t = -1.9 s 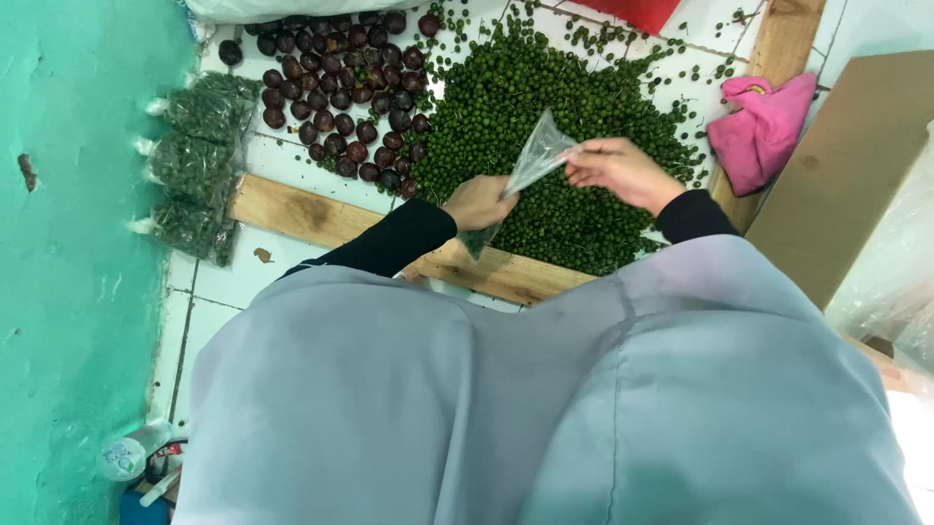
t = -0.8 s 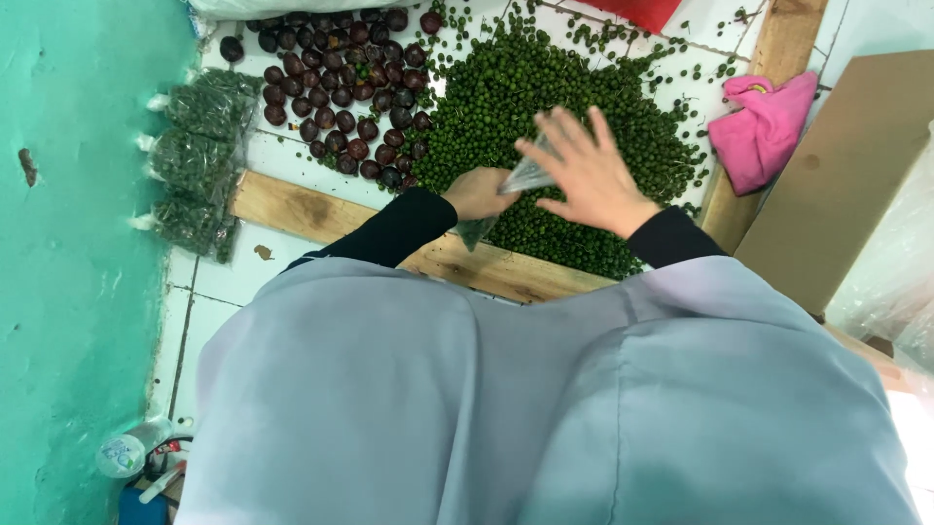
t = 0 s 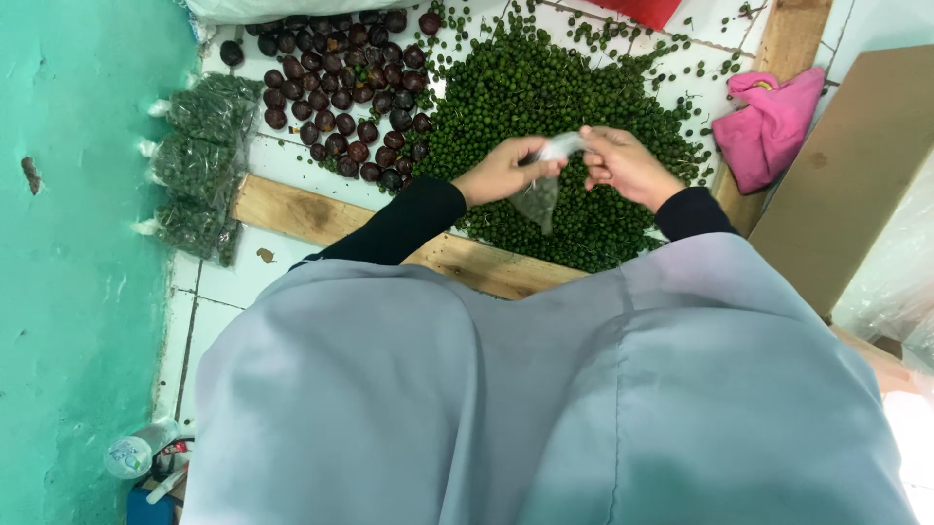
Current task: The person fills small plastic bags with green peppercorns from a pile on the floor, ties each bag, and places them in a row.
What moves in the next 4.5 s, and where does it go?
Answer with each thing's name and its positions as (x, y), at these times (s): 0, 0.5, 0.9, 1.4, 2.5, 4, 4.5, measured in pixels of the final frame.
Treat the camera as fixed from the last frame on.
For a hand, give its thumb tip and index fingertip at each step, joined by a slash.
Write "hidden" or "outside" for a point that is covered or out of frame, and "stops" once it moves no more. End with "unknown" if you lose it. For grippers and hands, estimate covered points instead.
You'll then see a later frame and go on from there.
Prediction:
clear plastic bag filled with green peppercorns: (541, 187) (540, 152) (535, 161) (544, 158) (566, 163) (548, 172) (543, 180)
left hand: (556, 168)/(562, 163) (552, 147)/(543, 141) (544, 151)/(544, 148) (542, 152)/(548, 161) (567, 163)/(563, 138) (552, 163)/(556, 159) (548, 158)/(541, 134)
right hand: (582, 129)/(576, 146) (549, 151)/(558, 132) (558, 141)/(569, 113) (557, 162)/(555, 149) (576, 148)/(554, 143) (565, 152)/(572, 138) (562, 150)/(576, 137)

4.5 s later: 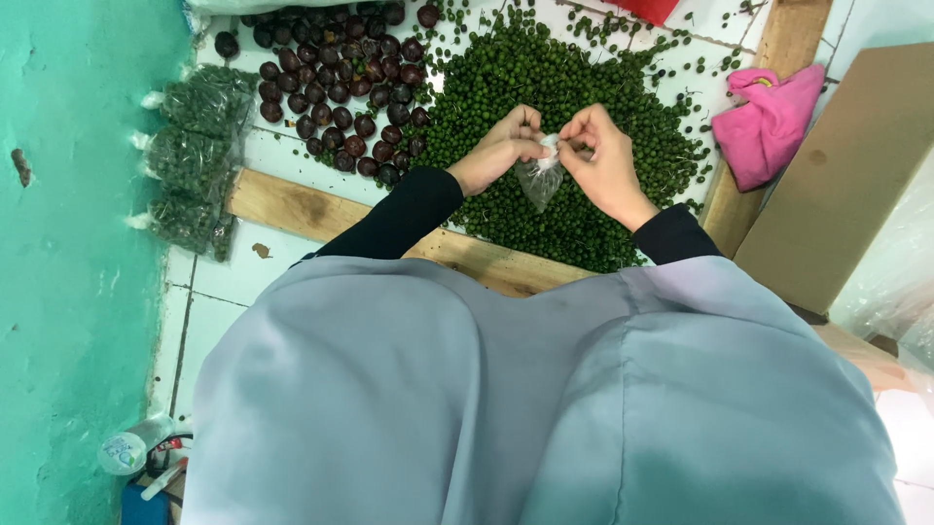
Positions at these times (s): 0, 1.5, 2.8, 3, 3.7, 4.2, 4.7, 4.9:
clear plastic bag filled with green peppercorns: (541, 175) (564, 166) (548, 174) (550, 178) (552, 184) (561, 165) (550, 181) (548, 196)
left hand: (547, 153)/(540, 129) (561, 156)/(551, 143) (555, 135)/(557, 118) (546, 145)/(561, 115) (557, 136)/(555, 92) (565, 174)/(555, 158) (554, 151)/(540, 177) (561, 170)/(548, 179)
right hand: (561, 145)/(575, 132) (573, 134)/(573, 115) (560, 191)/(545, 167) (560, 194)/(546, 167) (567, 191)/(547, 171) (558, 168)/(557, 152) (556, 161)/(550, 169) (551, 156)/(542, 166)

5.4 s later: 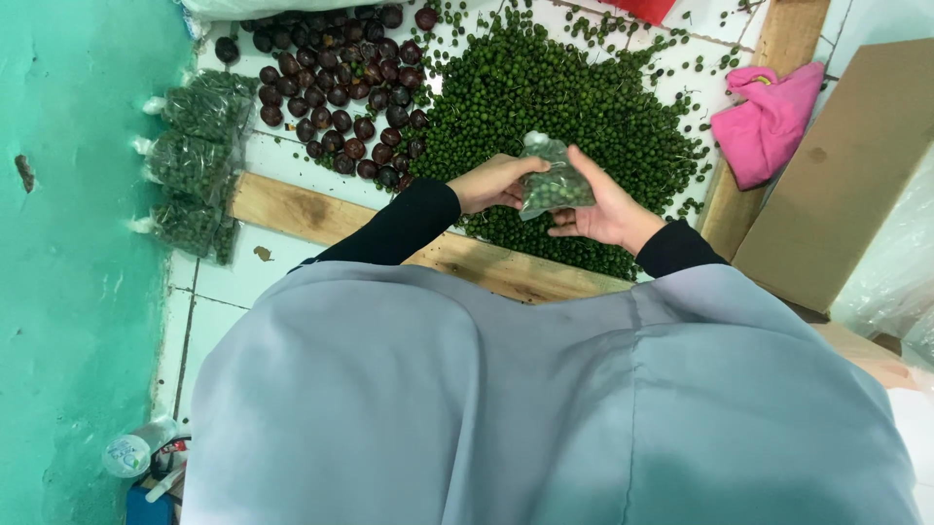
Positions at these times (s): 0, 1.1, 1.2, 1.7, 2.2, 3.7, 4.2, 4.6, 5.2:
left hand: (555, 165)/(545, 183) (563, 161)/(547, 187) (559, 163)/(547, 184) (567, 172)/(549, 191) (550, 154)/(542, 185) (584, 146)/(575, 165) (581, 152)/(568, 173) (559, 166)/(553, 171) (545, 152)/(536, 177)
right hand: (570, 144)/(547, 192) (557, 158)/(549, 184) (560, 156)/(548, 188) (563, 155)/(556, 174) (559, 162)/(558, 189) (565, 155)/(549, 166) (564, 159)/(560, 157) (557, 150)/(547, 150) (554, 155)/(545, 188)

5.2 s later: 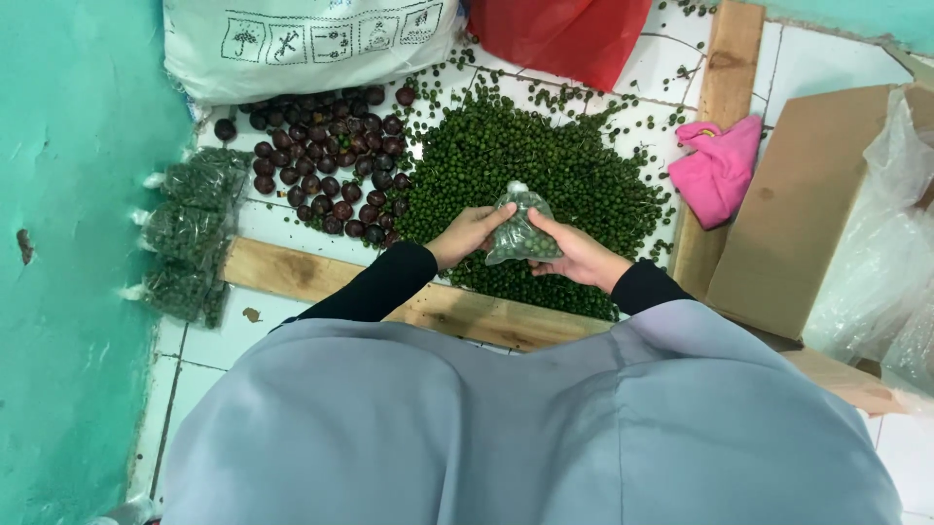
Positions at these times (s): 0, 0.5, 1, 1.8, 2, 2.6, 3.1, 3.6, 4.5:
clear plastic bag filled with green peppercorns: (521, 229) (520, 224) (516, 228) (533, 205) (518, 205) (510, 203) (514, 199) (449, 185) (201, 225)
left hand: (517, 207)/(512, 229) (523, 219)/(510, 247) (515, 211)/(514, 212) (521, 205)/(495, 191) (524, 197)/(514, 202) (506, 194)/(499, 185) (514, 205)/(512, 199) (450, 194)/(442, 199) (215, 251)/(195, 248)
right hand: (525, 208)/(520, 239) (518, 215)/(521, 240) (516, 224)/(521, 212) (524, 218)/(543, 216) (515, 236)/(530, 208) (525, 205)/(526, 195) (524, 190)/(522, 197) (465, 202)/(462, 178) (221, 227)/(205, 198)

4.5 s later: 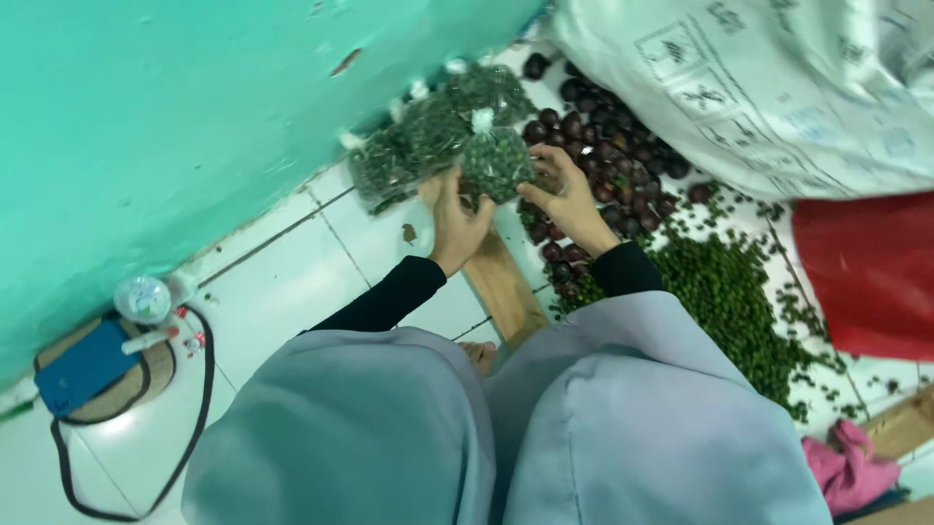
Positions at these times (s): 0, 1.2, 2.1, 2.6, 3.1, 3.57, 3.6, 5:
clear plastic bag filled with green peppercorns: (495, 160) (407, 159) (425, 133) stops
left hand: (485, 193)/(464, 165) (404, 165)/(378, 155) (430, 181)/(417, 144) (475, 198)/(464, 156) (590, 237)/(596, 186) (694, 303)/(723, 263) (700, 308)/(730, 269) outside
right hand: (519, 189)/(529, 151) (450, 178)/(422, 141) (452, 172)/(424, 135) (477, 182)/(464, 142) (592, 223)/(600, 179) (733, 320)/(756, 276) (738, 327)/(763, 283) outside

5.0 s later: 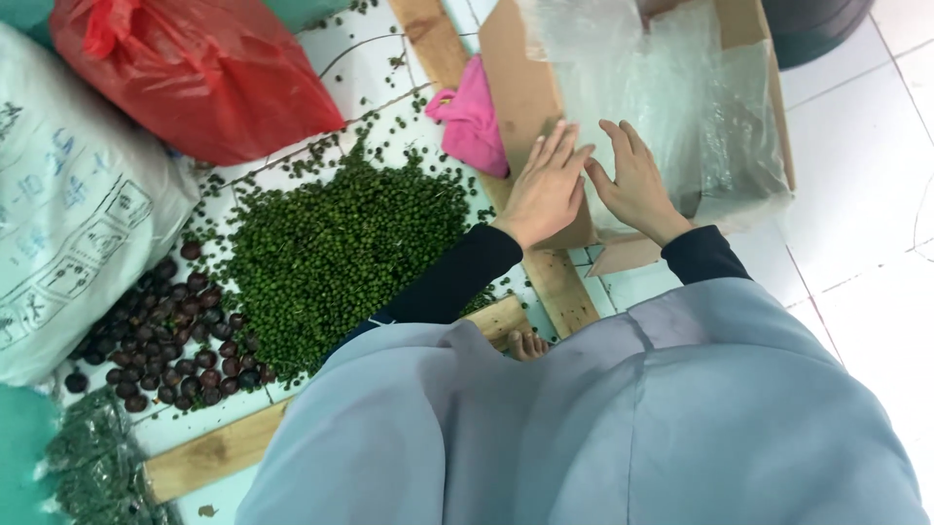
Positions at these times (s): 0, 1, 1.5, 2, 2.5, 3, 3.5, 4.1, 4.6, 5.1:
empty clear plastic bag: hidden hidden (621, 144) (588, 134) (434, 129) (292, 235) (275, 287) (281, 286) (297, 284) (298, 291)
left hand: (581, 181)/(591, 147) (592, 191)/(577, 182) (600, 194)/(587, 172) (578, 178)/(575, 126) (434, 184)/(429, 166) (284, 272)/(284, 272) (337, 308)/(311, 283) (332, 282)/(330, 278) (324, 309)/(322, 303) (320, 310)/(332, 296)
right hand: (588, 163)/(601, 123) (593, 207)/(609, 192) (605, 176)/(612, 171) (597, 132)/(577, 158) (432, 204)/(433, 217) (351, 191)/(335, 207) (314, 268)/(318, 261) (334, 268)/(328, 277) (360, 267)/(355, 274) (326, 284)/(329, 293)

